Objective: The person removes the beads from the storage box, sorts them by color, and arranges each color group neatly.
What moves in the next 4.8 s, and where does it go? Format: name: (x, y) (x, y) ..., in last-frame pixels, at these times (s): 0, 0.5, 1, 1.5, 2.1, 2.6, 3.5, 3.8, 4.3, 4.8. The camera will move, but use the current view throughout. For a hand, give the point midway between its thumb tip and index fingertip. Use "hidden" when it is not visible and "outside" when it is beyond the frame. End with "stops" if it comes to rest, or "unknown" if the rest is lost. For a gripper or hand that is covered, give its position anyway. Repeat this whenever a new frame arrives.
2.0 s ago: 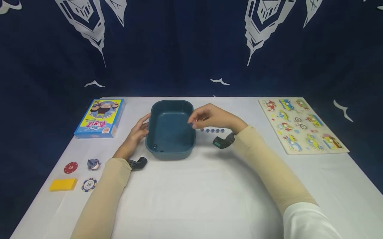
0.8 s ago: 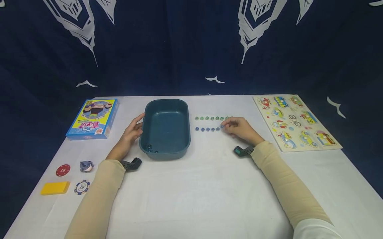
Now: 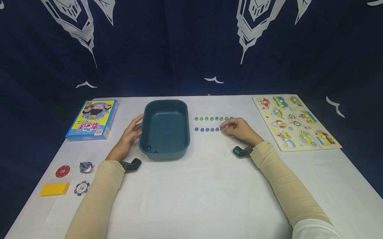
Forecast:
blue glass bead: (148, 147) (148, 147) (148, 147) (148, 147) (149, 146) (150, 145) (195, 120) (215, 121) (226, 123) (226, 127)
right hand: (226, 129) (221, 122) (185, 123) (159, 131) (154, 146) (156, 145) (199, 121) (219, 122) (231, 126) (231, 129)

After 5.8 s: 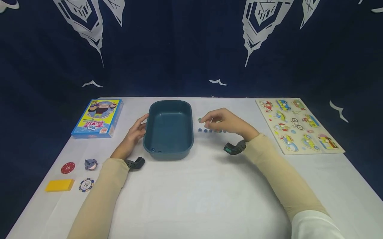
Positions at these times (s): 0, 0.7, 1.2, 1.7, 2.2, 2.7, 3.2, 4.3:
green glass bead: (153, 149) (153, 149) (153, 149) (155, 150) (155, 149) (175, 132) (227, 109) (238, 120)
right hand: (207, 125) (162, 143) (159, 149) (161, 153) (159, 151) (179, 134) (230, 111) (244, 120)

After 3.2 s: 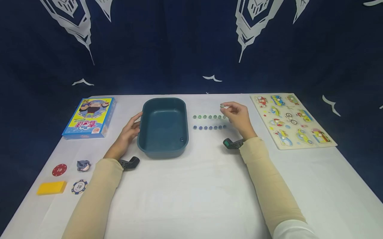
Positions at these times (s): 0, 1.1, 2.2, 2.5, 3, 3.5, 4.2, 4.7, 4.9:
green glass bead: (222, 106) (233, 116) stops
blue glass bead: (183, 140) (183, 140) hidden hidden hidden (173, 146) (179, 133) (216, 119) (225, 119)
right hand: (225, 108) (239, 116) (208, 114) (186, 125) (175, 143) (180, 149) (184, 134) (219, 120) (229, 119)

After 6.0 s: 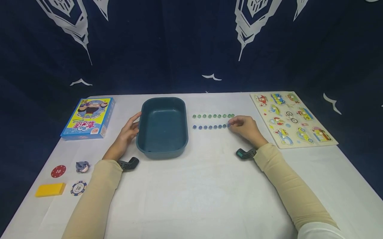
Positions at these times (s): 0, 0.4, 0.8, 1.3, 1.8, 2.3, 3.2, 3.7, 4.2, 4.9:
blue glass bead: hidden hidden hidden hidden hidden (161, 149) (200, 121) (229, 116) (234, 123) (233, 125)
right hand: (234, 125) (229, 118) (199, 123) (169, 135) (167, 149) (167, 151) (204, 123) (232, 118) (239, 124) (238, 127)

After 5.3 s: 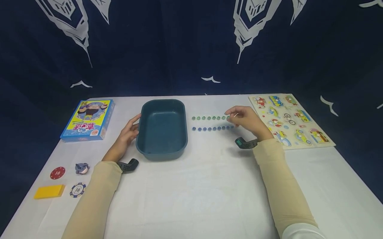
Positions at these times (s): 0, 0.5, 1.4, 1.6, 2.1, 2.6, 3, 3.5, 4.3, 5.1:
green glass bead: hidden hidden hidden (148, 151) (153, 144) (179, 125) (214, 104) (239, 110) (237, 117) (236, 117)
right hand: (231, 117) (187, 128) (154, 153) (154, 153) (158, 146) (185, 126) (218, 105) (242, 109) (241, 117) (238, 104)

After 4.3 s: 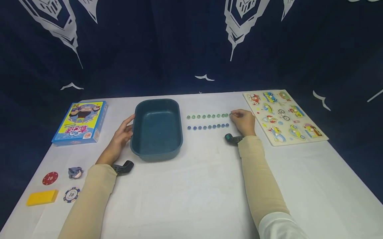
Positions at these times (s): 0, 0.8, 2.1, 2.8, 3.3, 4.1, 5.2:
blue glass bead: hidden hidden hidden (145, 148) (172, 126) (228, 119) (231, 125)
right hand: (235, 115) (232, 102) (150, 153) (150, 150) (176, 128) (233, 119) (234, 118)

